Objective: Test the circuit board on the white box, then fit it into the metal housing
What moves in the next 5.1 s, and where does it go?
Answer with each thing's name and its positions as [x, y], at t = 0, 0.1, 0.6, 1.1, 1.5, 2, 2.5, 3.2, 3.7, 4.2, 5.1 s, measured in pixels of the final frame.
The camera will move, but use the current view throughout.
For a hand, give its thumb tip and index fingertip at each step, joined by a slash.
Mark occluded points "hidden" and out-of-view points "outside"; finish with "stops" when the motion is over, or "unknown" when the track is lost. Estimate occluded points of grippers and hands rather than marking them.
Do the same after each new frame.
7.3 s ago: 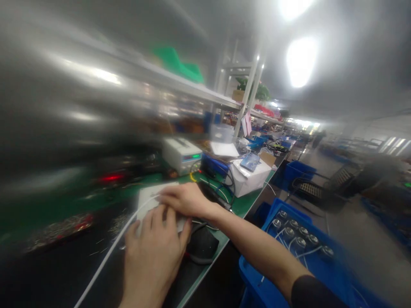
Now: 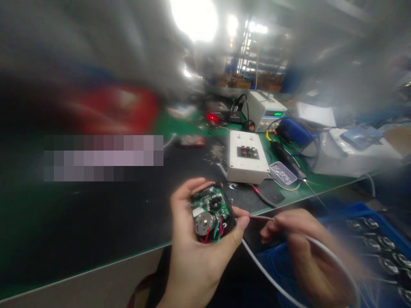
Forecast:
black circuit board module with white cable: [211, 214] [212, 211] [222, 210] [213, 211] [215, 189] [261, 175] [260, 170] [257, 169] [256, 172] [250, 170] [200, 175]
left hand: [245, 214]/[206, 185] [246, 216]/[210, 183] [255, 225]/[233, 190] [244, 218]/[215, 184] [243, 195]/[214, 166] [263, 183]/[260, 154] [259, 177]/[259, 152] [257, 176]/[256, 153] [255, 177]/[255, 156] [252, 175]/[248, 153] [223, 176]/[199, 159]
right hand: [288, 232]/[275, 221] [276, 233]/[269, 222] [269, 238]/[266, 236] [256, 222]/[262, 225] [263, 192]/[266, 190] [261, 140]/[263, 143] [258, 143]/[259, 145] [253, 141]/[256, 144] [254, 145]/[253, 145] [250, 142]/[250, 142] [254, 144]/[252, 140]

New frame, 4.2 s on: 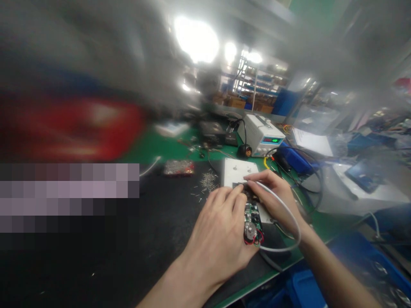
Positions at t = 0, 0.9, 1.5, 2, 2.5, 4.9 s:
black circuit board module with white cable: [253, 224] [183, 245] [134, 278] outside outside hidden
left hand: [255, 232]/[250, 198] [216, 250]/[184, 212] [164, 281]/[127, 250] outside/[35, 293] outside unknown
right hand: [252, 182]/[251, 181] [256, 184]/[253, 177] [237, 170]/[239, 169] unknown

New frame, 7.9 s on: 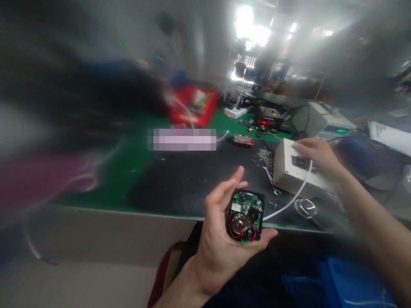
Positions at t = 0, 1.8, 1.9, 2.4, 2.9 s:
black circuit board module with white cable: [245, 216] [237, 213] [237, 213] [240, 214] [231, 222]
left hand: [273, 235]/[237, 184] [269, 232]/[231, 185] [269, 232]/[231, 186] [271, 232]/[232, 187] [260, 226]/[227, 187]

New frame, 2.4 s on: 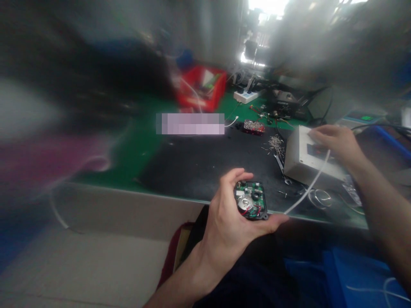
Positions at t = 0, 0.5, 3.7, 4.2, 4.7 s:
black circuit board module with white cable: [251, 200] [242, 207] hidden [249, 177] [241, 173]
left hand: [284, 219]/[244, 172] [271, 213]/[238, 172] unknown
right hand: [312, 134]/[312, 134] [312, 133]/[312, 134] [391, 123]/[374, 129] unknown

